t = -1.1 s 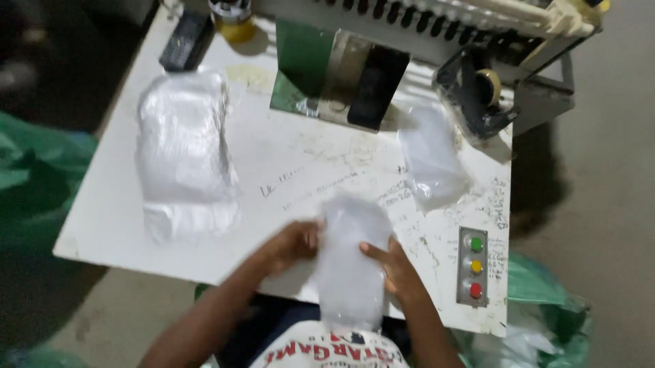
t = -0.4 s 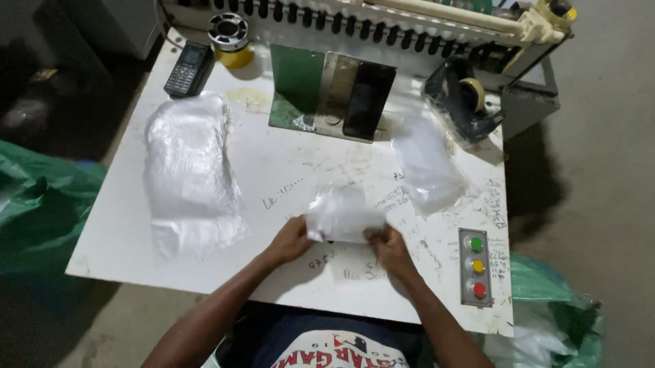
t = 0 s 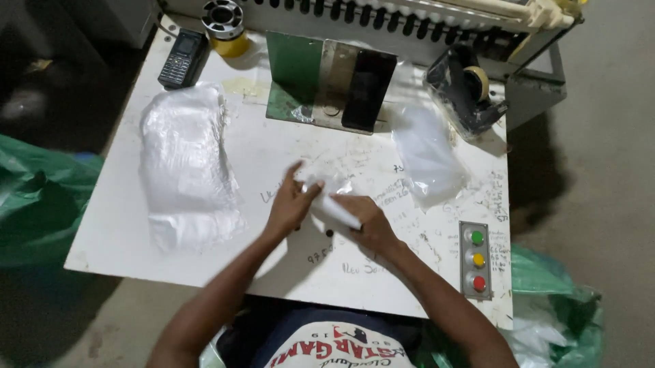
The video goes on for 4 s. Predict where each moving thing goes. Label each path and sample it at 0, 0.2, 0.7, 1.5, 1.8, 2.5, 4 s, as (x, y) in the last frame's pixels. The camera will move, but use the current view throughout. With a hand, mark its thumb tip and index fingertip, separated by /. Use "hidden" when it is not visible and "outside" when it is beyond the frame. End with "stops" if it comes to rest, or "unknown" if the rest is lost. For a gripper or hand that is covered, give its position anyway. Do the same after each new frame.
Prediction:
bundle of translucent plastic bags: (333, 202) (339, 209) (365, 232) (447, 239) (380, 240) (376, 231) (327, 209)
single clear plastic bag: hidden hidden hidden (367, 238) (350, 221) (361, 227) (330, 211)
left hand: (326, 181)/(302, 163) (332, 204)/(326, 201) (229, 200)/(219, 201) (338, 206)/(357, 213) (336, 227)/(328, 212) (341, 225)/(339, 226) (336, 217)/(335, 192)
right hand: (339, 224)/(333, 198) (338, 217)/(339, 209) (367, 236)/(370, 219) (423, 251)/(448, 234) (403, 257)/(372, 238) (384, 237)/(385, 228) (376, 179)/(370, 178)

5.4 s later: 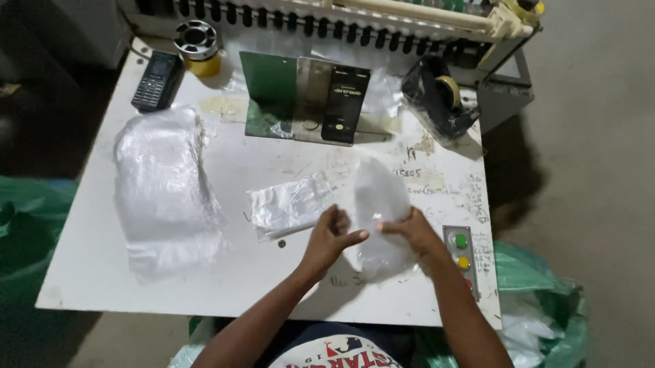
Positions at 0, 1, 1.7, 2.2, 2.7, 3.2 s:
bundle of translucent plastic bags: (382, 217) (374, 209) (369, 234) (380, 238) (485, 250) (406, 258)
single clear plastic bag: hidden hidden hidden (192, 242) (376, 242) (367, 244)
left hand: (370, 237)/(335, 207) (361, 222)/(347, 227) (356, 223)/(354, 221) (159, 235)/(155, 236) (357, 220)/(360, 230) (350, 232)/(351, 233)
right hand: (372, 233)/(386, 214) (385, 241)/(407, 209) (362, 246)/(373, 212) (382, 239)/(390, 222) (486, 248)/(512, 256) (424, 282)/(402, 253)

